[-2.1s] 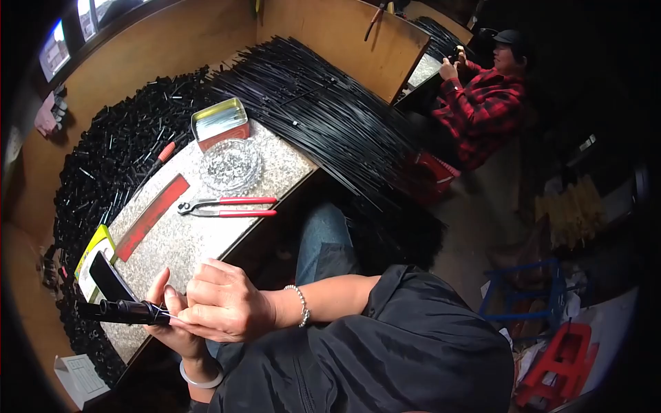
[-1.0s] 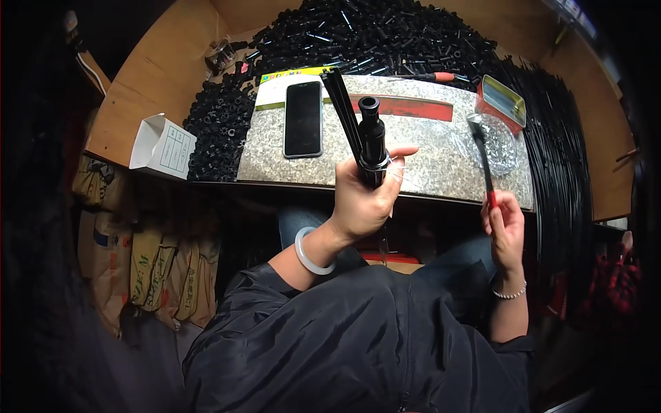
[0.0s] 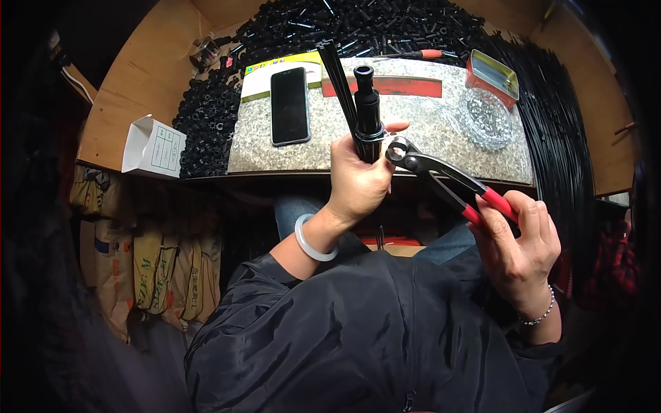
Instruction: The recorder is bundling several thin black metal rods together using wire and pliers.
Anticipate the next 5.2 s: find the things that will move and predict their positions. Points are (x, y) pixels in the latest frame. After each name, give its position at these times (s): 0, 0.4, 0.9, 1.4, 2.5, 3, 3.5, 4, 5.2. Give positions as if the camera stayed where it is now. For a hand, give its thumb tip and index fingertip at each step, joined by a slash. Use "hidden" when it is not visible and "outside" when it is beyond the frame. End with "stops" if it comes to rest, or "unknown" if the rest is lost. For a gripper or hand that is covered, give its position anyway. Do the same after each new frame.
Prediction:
bundle of black metal rods with plastic sleeve: (368, 147) (367, 165) (367, 163) (378, 170) (371, 157) (394, 175) (394, 168) (357, 144) (372, 162)
red-handled pliers: (446, 183) (431, 228) (438, 209) (442, 224) (491, 178) (440, 122) (476, 112) (457, 166) (434, 218)
left hand: (397, 141)/(406, 129) (403, 158)/(416, 147) (401, 160)/(414, 146) (411, 166)/(423, 149) (405, 147)/(417, 133) (427, 182)/(433, 146) (419, 169)/(428, 143) (383, 129)/(394, 119) (404, 149)/(420, 134)
right hand: (480, 217)/(489, 200) (455, 324)/(453, 291) (454, 251)/(464, 197) (454, 304)/(438, 268) (476, 223)/(486, 215) (404, 185)/(413, 162) (411, 190)/(433, 146) (482, 202)/(488, 187) (451, 278)/(441, 260)

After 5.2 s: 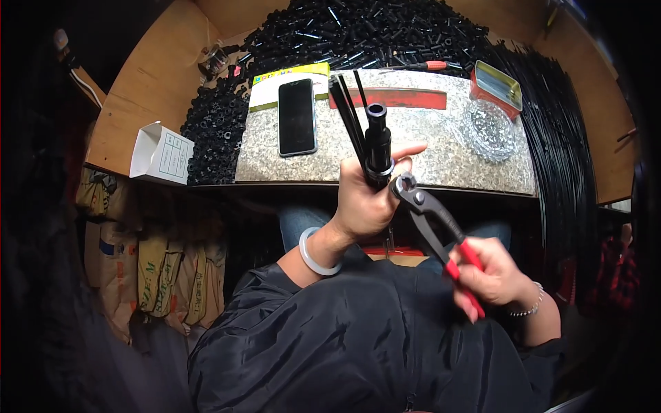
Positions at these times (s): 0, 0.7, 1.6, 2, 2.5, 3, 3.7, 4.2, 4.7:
bundle of black metal rods with plastic sleeve: (377, 176) (380, 178) (373, 178) (379, 181) (396, 182) (407, 190) (397, 185) (394, 183) (376, 166)
red-handled pliers: (437, 231) (436, 232) (450, 197) (472, 113) (498, 118) (442, 259) (430, 260) (414, 259) (459, 136)
left hand: (409, 163)/(424, 149) (413, 167)/(423, 151) (403, 170)/(419, 157) (409, 172)/(427, 159) (424, 169)/(439, 156) (436, 177)/(443, 162) (434, 178)/(435, 152) (430, 170)/(435, 155) (411, 152)/(422, 140)
right hand: (452, 289)/(444, 272) (448, 300)/(440, 260) (445, 223)/(454, 230) (486, 130)/(493, 126) (498, 130)/(498, 122) (424, 200)/(439, 183) (408, 195)/(425, 182) (406, 195)/(422, 178) (423, 182)/(429, 154)

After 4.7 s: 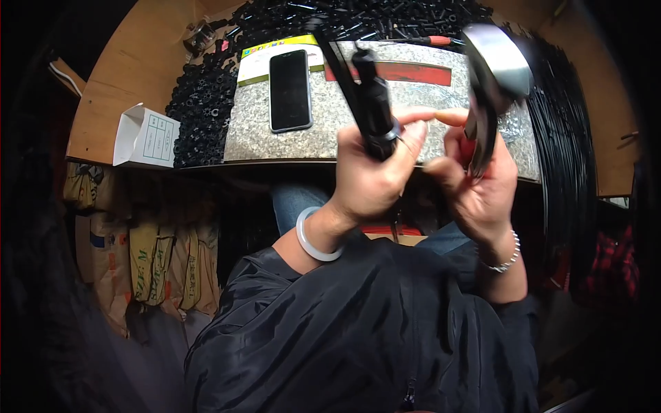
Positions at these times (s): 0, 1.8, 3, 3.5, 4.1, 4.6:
bundle of black metal rods with plastic sleeve: (382, 145) (325, 139) (440, 188) (431, 191) (432, 187) hidden
red-handled pliers: (483, 119) (428, 132) (466, 142) stops
black plastic notched cap: hidden hidden hidden (358, 34) (477, 99) (480, 95)
left hand: (421, 131)/(434, 118) (327, 80)/(344, 59) (214, 137)/(206, 136) (343, 47)/(353, 16) (462, 96)/(483, 74) (461, 83)/(484, 67)
right hand: (433, 164)/(441, 134) (453, 157)/(458, 131) (423, 200)/(428, 193) (421, 207)/(419, 200) (430, 198)/(416, 190) unknown

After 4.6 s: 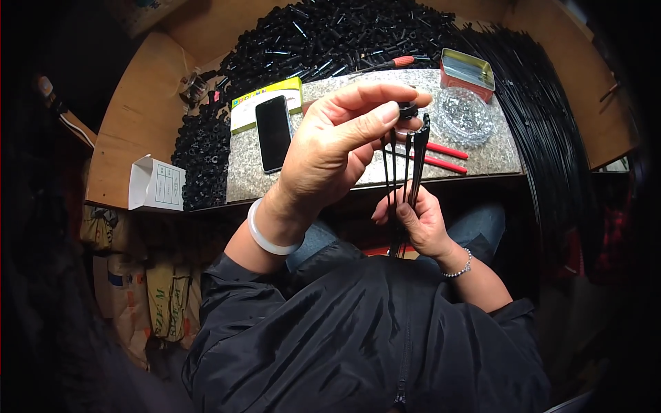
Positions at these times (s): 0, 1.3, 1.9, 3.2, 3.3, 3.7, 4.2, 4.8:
bundle of black metal rods with plastic sleeve: hidden (397, 202) (406, 198) (385, 173) (383, 172) (368, 190) (347, 199) (324, 174)
red-handled pliers: (426, 152) (426, 152) (426, 152) (426, 152) (426, 152) (426, 152) (426, 152) (423, 138)
black plastic notched cap: (407, 110) (406, 163) (406, 135) (375, 134) (370, 134) (358, 174) (346, 186) (321, 161)
left hand: (385, 106)/(408, 84) (394, 175)/(407, 144) (400, 163)/(404, 106) (396, 151)/(388, 71) (390, 151)/(387, 75) (408, 172)/(400, 122) (367, 157)/(382, 145) (344, 142)/(361, 142)

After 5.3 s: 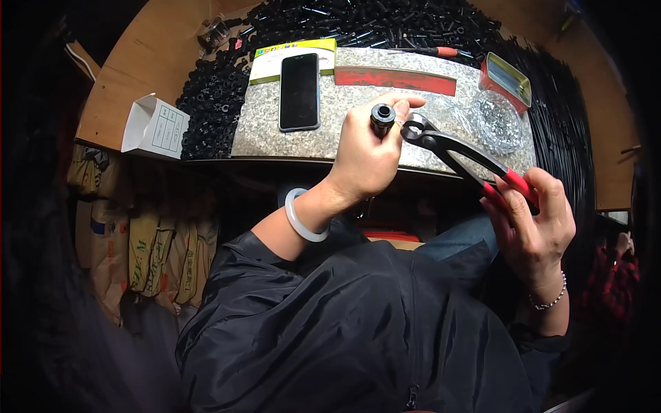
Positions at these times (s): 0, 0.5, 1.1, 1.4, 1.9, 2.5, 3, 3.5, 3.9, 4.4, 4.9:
bundle of black metal rods with plastic sleeve: (380, 127) (389, 163) (399, 168) (399, 165) (405, 160) (383, 160) (420, 162) (413, 178) (410, 172) (408, 174) (380, 137)
red-handled pliers: (465, 162) (451, 211) (449, 226) (455, 204) (455, 200) (465, 101) (537, 153) (495, 210) (497, 241) (464, 261) (463, 179)
black plastic notched cap: (383, 113) (392, 150) (402, 155) (402, 151) (408, 147) (381, 149) (421, 152) (416, 167) (412, 161) (412, 160) (377, 122)
left hand: (406, 106)/(419, 108) (427, 135)/(440, 142) (440, 141)/(454, 145) (438, 145)/(449, 149) (436, 136)/(450, 138) (423, 135)/(438, 133) (455, 143)/(466, 141) (453, 152)/(458, 152) (450, 147)/(460, 150) (459, 166)/(465, 128) (417, 111)/(437, 107)
right hand: (495, 194)/(512, 185) (466, 259)/(473, 214) (455, 298)/(452, 256) (469, 243)/(463, 191) (454, 226)/(461, 241) (484, 118)/(484, 115) (499, 126)/(501, 124) (459, 155)/(472, 144) (462, 161)/(477, 158) (422, 178)/(437, 161) (469, 226)/(452, 187)

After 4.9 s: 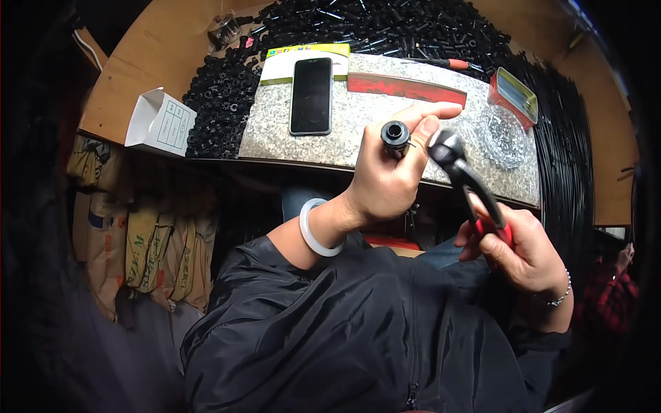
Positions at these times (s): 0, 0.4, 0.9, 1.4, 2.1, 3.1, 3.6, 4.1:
bundle of black metal rods with plastic sleeve: (397, 148) (413, 155) (410, 139) (401, 148) (325, 106) hidden hidden hidden
red-handled pliers: (474, 193) (486, 197) (486, 186) (472, 165) stops
black plastic notched cap: (395, 133) (415, 140) (410, 121) (402, 128) hidden hidden hidden hidden
left hand: (435, 125)/(453, 122) (452, 130)/(465, 133) (456, 110)/(472, 124) (450, 132)/(462, 126) (349, 110)/(339, 75) (279, 272)/(264, 260) (309, 294)/(309, 289) (303, 294)/(306, 293)
right hand: (477, 238)/(462, 200) (502, 243)/(499, 231) (499, 227)/(502, 224) (484, 197)/(490, 177) outside (452, 237)/(459, 250) (458, 222)/(461, 231) (459, 218)/(462, 225)

